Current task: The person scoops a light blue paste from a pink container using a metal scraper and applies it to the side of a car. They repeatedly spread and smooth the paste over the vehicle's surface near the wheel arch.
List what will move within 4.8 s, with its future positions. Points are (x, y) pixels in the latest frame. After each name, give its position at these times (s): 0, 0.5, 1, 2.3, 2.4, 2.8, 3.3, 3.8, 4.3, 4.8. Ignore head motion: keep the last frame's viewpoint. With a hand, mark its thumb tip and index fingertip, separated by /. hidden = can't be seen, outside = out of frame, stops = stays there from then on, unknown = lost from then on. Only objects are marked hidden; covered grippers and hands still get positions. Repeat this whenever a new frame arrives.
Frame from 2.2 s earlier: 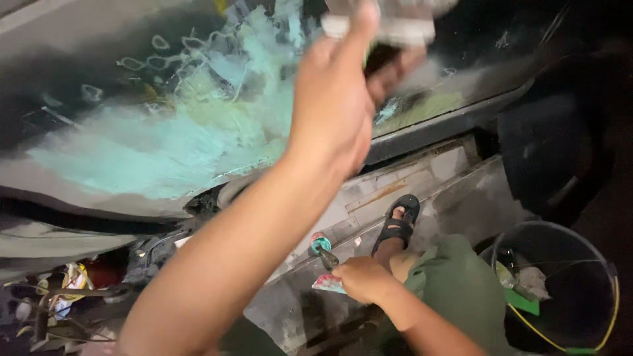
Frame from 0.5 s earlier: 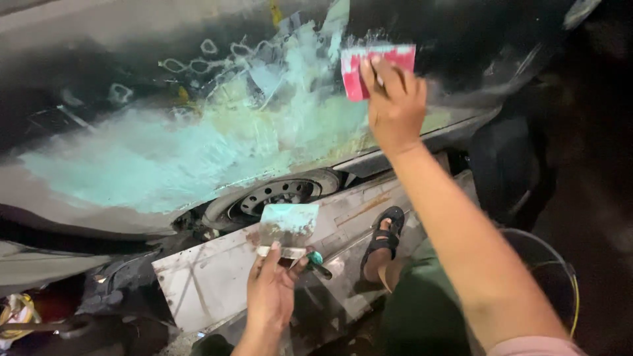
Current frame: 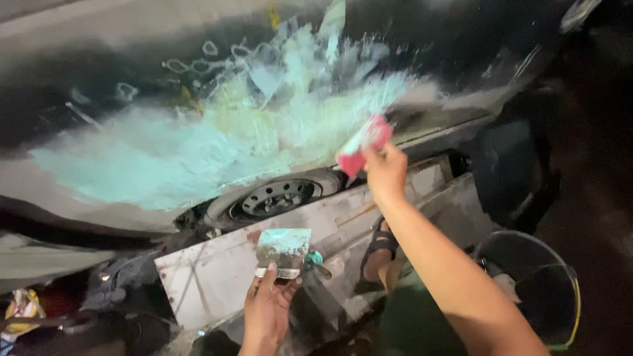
metal scraper with white grip: (282, 252) (295, 268) (282, 265) (314, 298) (314, 307) (314, 305) (331, 202) (348, 57) (406, 26) (279, 287)
pink plastic spreader: (364, 146) (362, 27) (360, 228) (351, 266) (346, 275) (348, 278) (356, 252) (347, 249) (348, 252) (345, 176)
left hand: (268, 266)/(269, 254) (283, 283)/(285, 272) (275, 296)/(285, 302) (289, 305)/(298, 286) (291, 310)/(301, 300) (291, 312)/(291, 309) (311, 217)/(318, 212) (327, 55)/(337, 66) (389, 24)/(401, 28) (278, 297)/(283, 301)
right hand: (364, 146)/(362, 149) outside/(414, 23) (366, 230)/(367, 216) (359, 271)/(347, 266) (347, 288)/(338, 276) (357, 287)/(341, 282) (361, 257)/(348, 248) (355, 253)/(343, 244) (354, 257)/(349, 251) (353, 175)/(351, 166)

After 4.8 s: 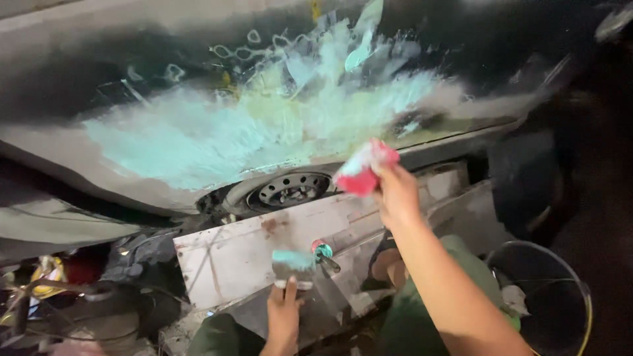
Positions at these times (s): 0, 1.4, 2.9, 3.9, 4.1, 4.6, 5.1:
metal scraper with white grip: (293, 268) (288, 208) (297, 290) stops
pink plastic spreader: (366, 167) (375, 142) (365, 93) (389, 85) (437, 10) (405, 56) (387, 152)
left hand: (291, 277)/(295, 282) (278, 219)/(280, 226) (293, 294)/(296, 301) (296, 296)/(300, 291) (296, 297)/(303, 298) (310, 314)/(298, 296) (308, 310)/(310, 302)
right hand: (374, 166)/(373, 158) (382, 150)/(376, 137) (367, 107)/(348, 88) (392, 75)/(401, 74) outside (390, 69)/(387, 52) (386, 160)/(380, 149)

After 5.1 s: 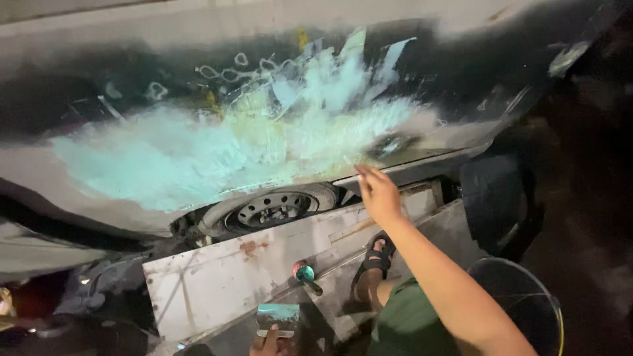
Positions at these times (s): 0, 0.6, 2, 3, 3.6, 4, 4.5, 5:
metal scraper with white grip: (277, 319) (275, 318) (295, 308) hidden (276, 312) (296, 313) (305, 312) (296, 314)
pink plastic spreader: (362, 170) (370, 128) (329, 292) (318, 303) (321, 301) (323, 295) (321, 297) (317, 296)
left hand: (286, 337)/(287, 328) (274, 322)/(279, 336) (292, 344)/(288, 350) outside (262, 345)/(265, 355) (292, 350)/(291, 354) (303, 347)/(298, 319) (301, 346)/(293, 350)
right hand: (361, 178)/(356, 167) (370, 140)/(357, 122) (335, 288)/(332, 279) (324, 297)/(320, 292) (323, 299)/(327, 287) (329, 288)/(325, 279) (327, 290)/(324, 285) (321, 290)/(320, 286)

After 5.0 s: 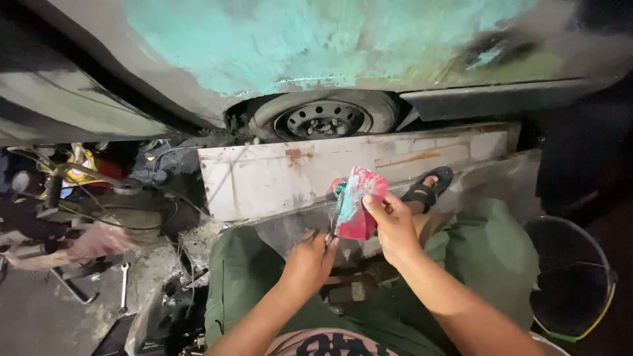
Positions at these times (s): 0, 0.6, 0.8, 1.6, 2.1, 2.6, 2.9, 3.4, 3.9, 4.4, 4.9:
metal scraper with white grip: (336, 216) (325, 214) (328, 230) (311, 201) (340, 191) (318, 198) (327, 220) (327, 233) (333, 214) (327, 209) (334, 235)
pink plastic spreader: (361, 204) (363, 197) (365, 197) (383, 195) (370, 179) (365, 198) (376, 207) (382, 212) (384, 203) (372, 202) (376, 226)
left hand: (336, 243)/(328, 246) (317, 245)/(312, 247) (318, 234)/(322, 237) (295, 230)/(287, 248) (307, 210)/(327, 199) (296, 221)/(300, 217) (309, 236)/(321, 224) (302, 245)/(317, 224) (320, 238)/(326, 211) (298, 241)/(318, 216) (314, 243)/(319, 234)
right hand: (367, 198)/(365, 195) (364, 196)/(368, 189) (370, 207)/(368, 198) (388, 199)/(404, 216) (369, 176)/(370, 172) (368, 196)/(369, 183) (382, 213)/(371, 203) (387, 227)/(376, 212) (396, 202)/(393, 193) (387, 199)/(381, 197) (386, 241)/(368, 228)

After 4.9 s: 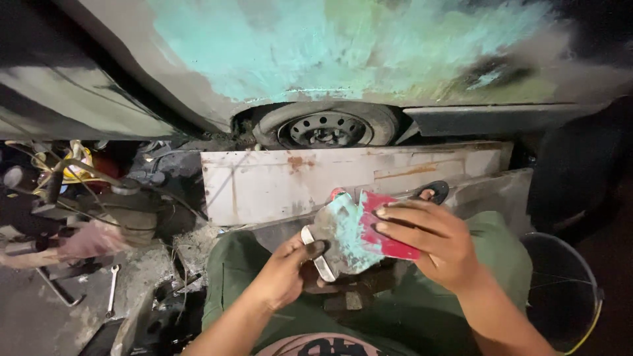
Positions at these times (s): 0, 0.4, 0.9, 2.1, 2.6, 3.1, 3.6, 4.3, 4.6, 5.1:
metal scraper with white grip: (342, 237) (331, 225) (270, 138) outside (298, 200) (281, 202) (289, 207) (261, 182) (264, 177) (334, 203)
pink plastic spreader: (390, 226) (394, 214) (399, 198) (394, 204) (366, 118) outside outside (331, 63) (344, 170) (358, 191)
left hand: (323, 244)/(327, 236) (304, 233)/(317, 218) (257, 152)/(257, 164) outside (287, 207)/(292, 202) (268, 210)/(273, 220) (276, 213)/(284, 222) (246, 203)/(243, 195) (257, 204)/(255, 224) (323, 236)/(319, 229)
right hand: (400, 241)/(382, 228) (395, 228)/(389, 216) (408, 209)/(405, 203) (403, 210)/(393, 196) (368, 135)/(370, 144) (317, 15)/outside outside (342, 76)/(320, 54) (353, 163)/(354, 156) (371, 185)/(367, 173)

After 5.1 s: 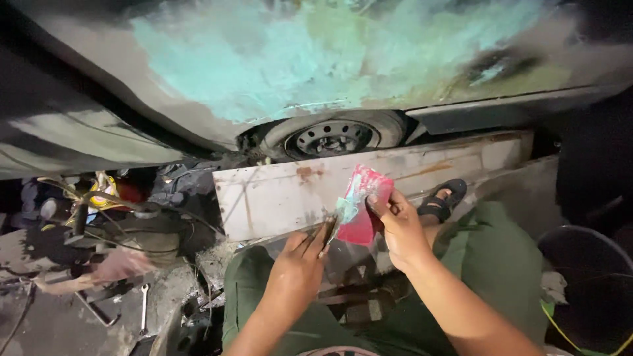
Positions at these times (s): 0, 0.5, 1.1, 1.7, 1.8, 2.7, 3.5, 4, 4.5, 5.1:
metal scraper with white grip: (338, 220) (346, 215) (337, 248) (294, 199) (271, 172) hidden (286, 228) (291, 234) (297, 230) (292, 232)
pink plastic spreader: (362, 205) (374, 210) (380, 224) (366, 211) (365, 210) (354, 211) (247, 104) (201, 7) outside (268, 90)
left hand: (330, 254)/(326, 247) (322, 251)/(338, 217) (314, 253)/(320, 238) (270, 220)/(278, 207) (251, 189)/(254, 182) outside (282, 234)/(291, 240) (288, 239)/(292, 254) (293, 237)/(300, 234) (290, 239)/(296, 241)
right hand: (375, 198)/(371, 185) (384, 204)/(380, 190) (387, 229)/(376, 219) (389, 212)/(366, 202) (382, 220)/(365, 206) (363, 218)/(373, 224) (254, 100)/(262, 77) outside/(226, 4) outside (269, 111)/(252, 105)

